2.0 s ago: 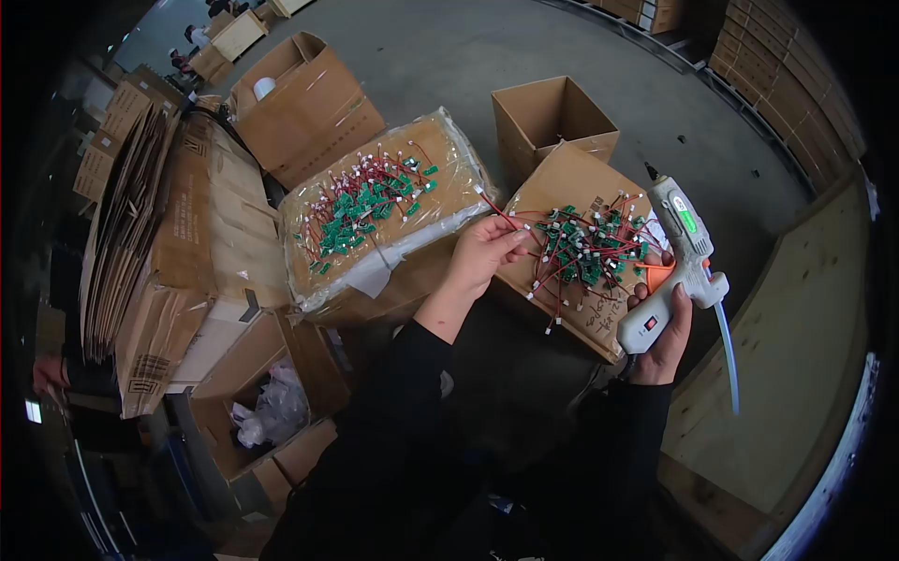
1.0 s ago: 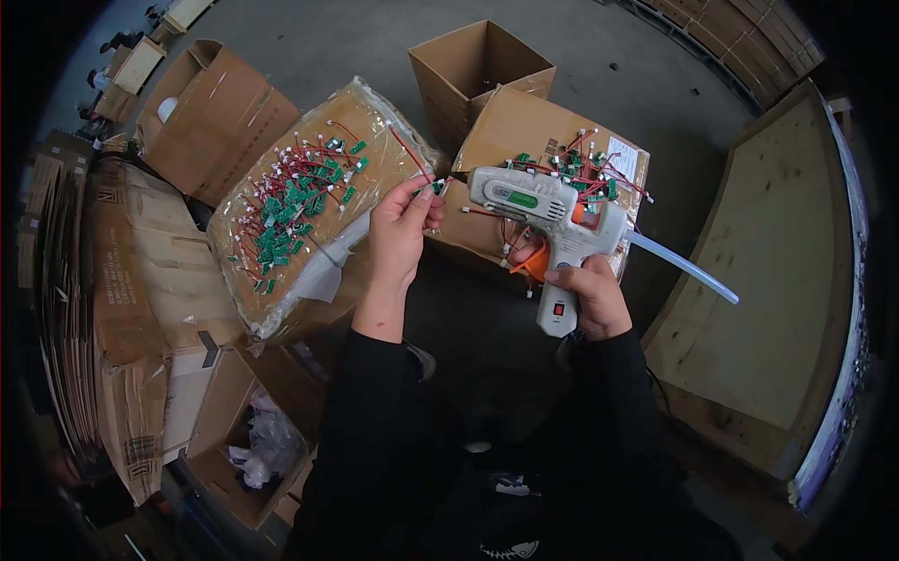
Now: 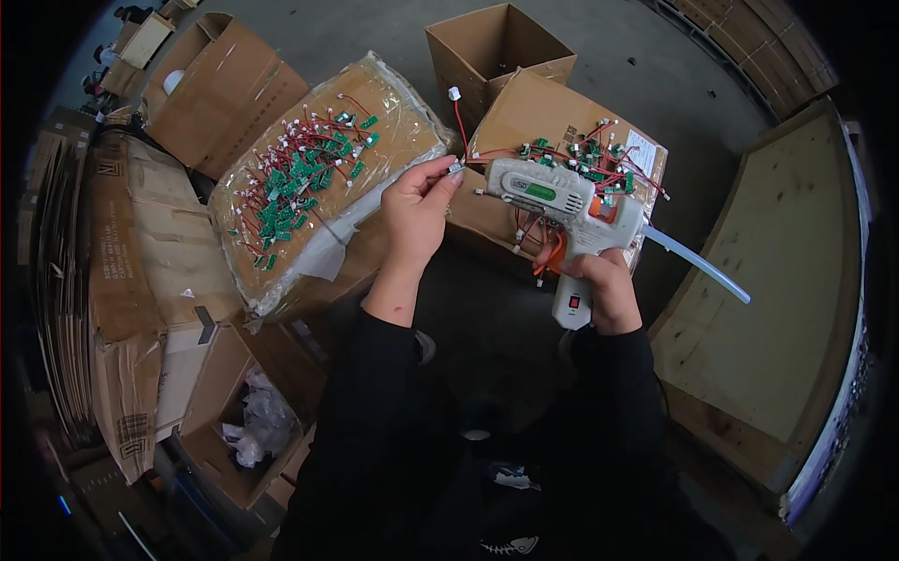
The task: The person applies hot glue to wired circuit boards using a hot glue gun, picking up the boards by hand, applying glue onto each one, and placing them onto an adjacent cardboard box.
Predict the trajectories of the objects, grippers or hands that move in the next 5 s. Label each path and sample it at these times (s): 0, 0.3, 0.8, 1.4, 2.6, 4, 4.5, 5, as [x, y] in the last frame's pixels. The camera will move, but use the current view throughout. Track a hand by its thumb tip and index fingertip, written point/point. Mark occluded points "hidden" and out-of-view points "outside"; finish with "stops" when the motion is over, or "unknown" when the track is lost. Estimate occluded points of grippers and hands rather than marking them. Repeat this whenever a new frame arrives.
white hot glue gun with orange trigger: [576, 209] [579, 206] [592, 197] [703, 197] [715, 207] [579, 205] stops
small green circuit board with red wire: [455, 167] [458, 167] [369, 140] hidden hidden hidden hidden hidden
small green circuit board with red wire: hidden hidden hidden hidden [485, 156] [460, 161] [461, 165] [461, 169]
left hand: [456, 175]/[454, 159] [457, 176]/[454, 160] [362, 151]/[344, 143] [521, 145]/[513, 134] [493, 158]/[492, 145] [464, 168]/[462, 152] [466, 172]/[460, 162] [467, 176]/[459, 162]
right hand: [573, 264]/[553, 233] [574, 261]/[554, 228] [590, 252]/[575, 214] [689, 233]/[678, 206] [702, 242]/[686, 201] [574, 258]/[558, 225] stops

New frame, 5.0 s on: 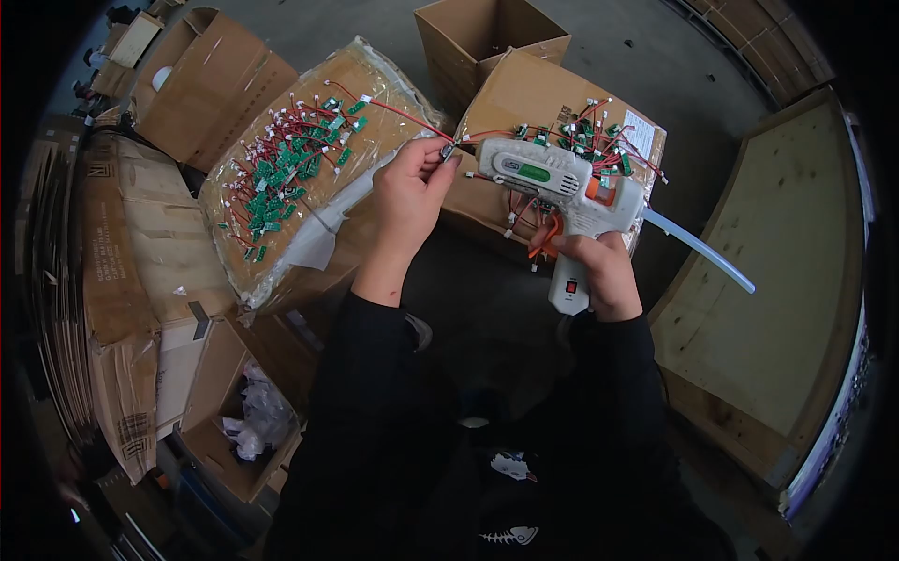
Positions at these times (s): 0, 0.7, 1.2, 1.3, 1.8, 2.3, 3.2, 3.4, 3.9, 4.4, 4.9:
white hot glue gun with orange trigger: [570, 189] [582, 184] [603, 171] [624, 163] [678, 172] [700, 184] [668, 172] [649, 170] [608, 171] [592, 180] [569, 192]
left hand: [454, 158]/[446, 144] [454, 160]/[446, 148] [322, 165]/[288, 152] [357, 162]/[334, 147] [524, 125]/[511, 111] [512, 105]/[510, 98] [437, 135]/[446, 133] [443, 144]/[452, 136] [435, 143]/[439, 135] [440, 154]/[438, 138] [441, 157]/[437, 143]
right hand: [564, 244]/[549, 213] [573, 231]/[561, 201] [589, 216]/[580, 184] [609, 210]/[601, 177] [661, 210]/[652, 182] [684, 222]/[673, 185] [649, 213]/[636, 174] [633, 213]/[623, 179] [596, 224]/[581, 188] [581, 232]/[563, 194] [563, 245]/[549, 219]

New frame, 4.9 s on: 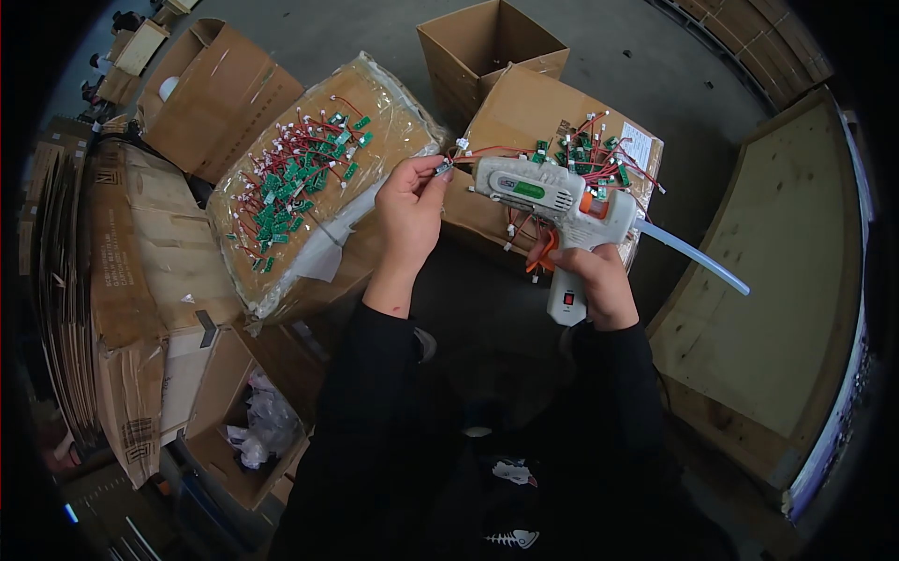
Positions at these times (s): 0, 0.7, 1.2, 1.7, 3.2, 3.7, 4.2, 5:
white hot glue gun with orange trigger: [566, 205] [564, 205] [580, 192] [646, 178] [634, 184] [585, 191] [579, 196] [568, 203]
small green circuit board with red wire: [444, 167] [445, 167] [393, 158] hidden hidden hidden hidden hidden
left hand: [445, 172]/[440, 159] [444, 175]/[441, 163] [396, 165]/[385, 155] [418, 163]/[405, 153] [447, 164]/[450, 147] [432, 160]/[434, 147] [434, 156]/[436, 145] [453, 165]/[449, 150]
right hand: [561, 256]/[547, 231] [556, 252]/[546, 233] [569, 239]/[559, 208] [630, 219]/[625, 188] [612, 231]/[600, 192] [570, 241]/[560, 202] [566, 245]/[554, 209] [560, 256]/[544, 229]

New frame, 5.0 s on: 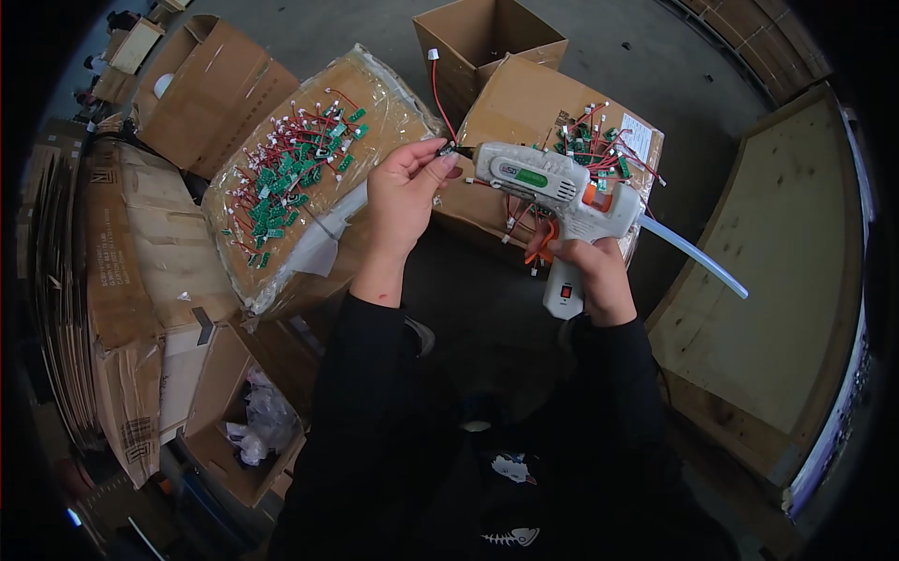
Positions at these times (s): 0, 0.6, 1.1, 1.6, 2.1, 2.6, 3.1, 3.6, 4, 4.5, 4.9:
white hot glue gun with orange trigger: [567, 195] [568, 195] [581, 186] [613, 174] [688, 181] [712, 194] [690, 191] [646, 175] [617, 184] [604, 181] [591, 187]
small green circuit board with red wire: hidden hidden hidden hidden hidden [514, 116] [441, 154] [438, 148] [419, 156] [431, 153] [428, 154]
left hand: [449, 156]/[445, 141] [448, 157]/[444, 142] [435, 156]/[432, 146] [389, 158]/[375, 152] [515, 149]/[507, 129] [512, 113]/[509, 106] [427, 157]/[427, 138] [439, 154]/[440, 146] [434, 155]/[434, 148] [433, 156]/[435, 150] [426, 152]/[431, 150]
right hand: [560, 249]/[543, 221] [561, 247]/[546, 219] [568, 236]/[556, 210] [596, 224]/[585, 194] [669, 223]/[662, 189] [696, 234]/[684, 190] [674, 233]/[659, 188] [631, 222]/[615, 181] [602, 232]/[590, 196] [589, 235]/[575, 193] [579, 240]/[564, 201]

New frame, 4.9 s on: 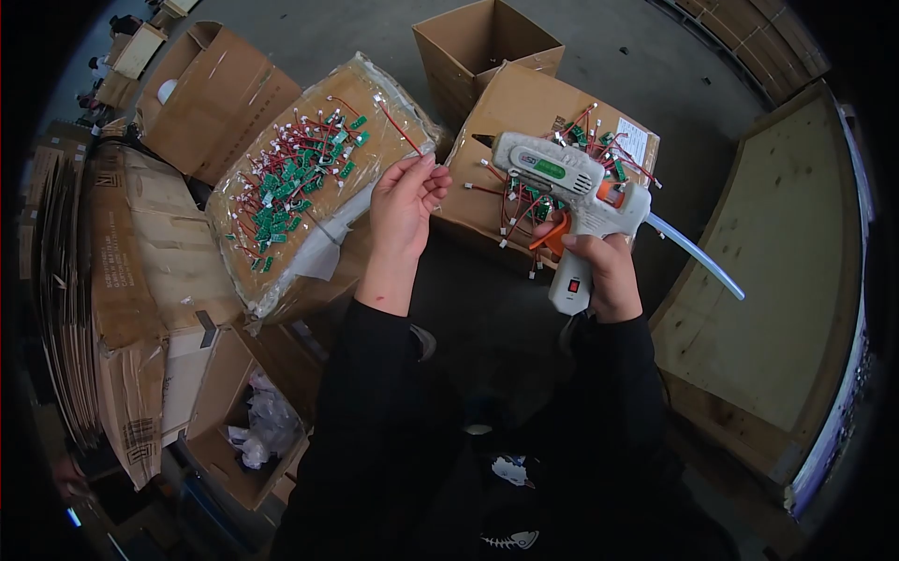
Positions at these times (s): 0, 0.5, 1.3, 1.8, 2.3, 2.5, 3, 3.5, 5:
white hot glue gun with orange trigger: [584, 189] [562, 196] [557, 199] [560, 194] [577, 185] [621, 176] [691, 201] [708, 204] [684, 190]
small green circuit board with red wire: [427, 160] [429, 162] [433, 165] [436, 167] [343, 171] hidden hidden hidden hidden
small green circuit board with red wire: hidden hidden hidden hidden hidden hidden [524, 164] [556, 162] [544, 168]
right hand: [573, 241]/[558, 204] [558, 249]/[543, 215] [550, 249]/[540, 225] [556, 241]/[546, 219] [568, 232]/[560, 202] [601, 223]/[595, 191] [674, 236]/[665, 207] [692, 240]/[680, 206] [664, 225]/[659, 198]

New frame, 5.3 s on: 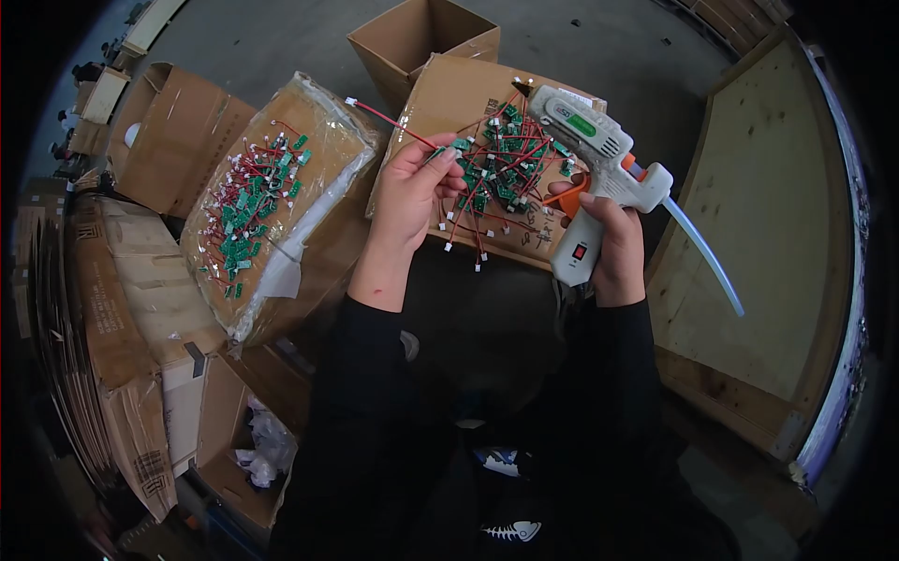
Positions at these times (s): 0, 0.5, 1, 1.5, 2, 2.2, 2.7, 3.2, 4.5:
white hot glue gun with orange trigger: [608, 151] [552, 173] [500, 200] [471, 227] [470, 226] [469, 224] [472, 217] [471, 202] [668, 152]
small green circuit board with red wire: [441, 151] [395, 190] [360, 204] [351, 215] [351, 216] [350, 216] [346, 214] hidden hidden
left hand: [451, 156]/[455, 139] [399, 189]/[404, 173] [362, 207]/[370, 195] [350, 220]/[350, 207] [353, 222]/[349, 209] [352, 222]/[348, 208] [348, 221]/[344, 208] [285, 213]/[258, 206] [517, 114]/[502, 101]
right hand: [589, 197]/[581, 166] [537, 225]/[528, 189] [495, 256]/[481, 225] [474, 283]/[459, 257] [471, 281]/[460, 258] [470, 279]/[462, 258] [471, 268]/[465, 245] [469, 254]/[460, 225] [652, 179]/[635, 154]

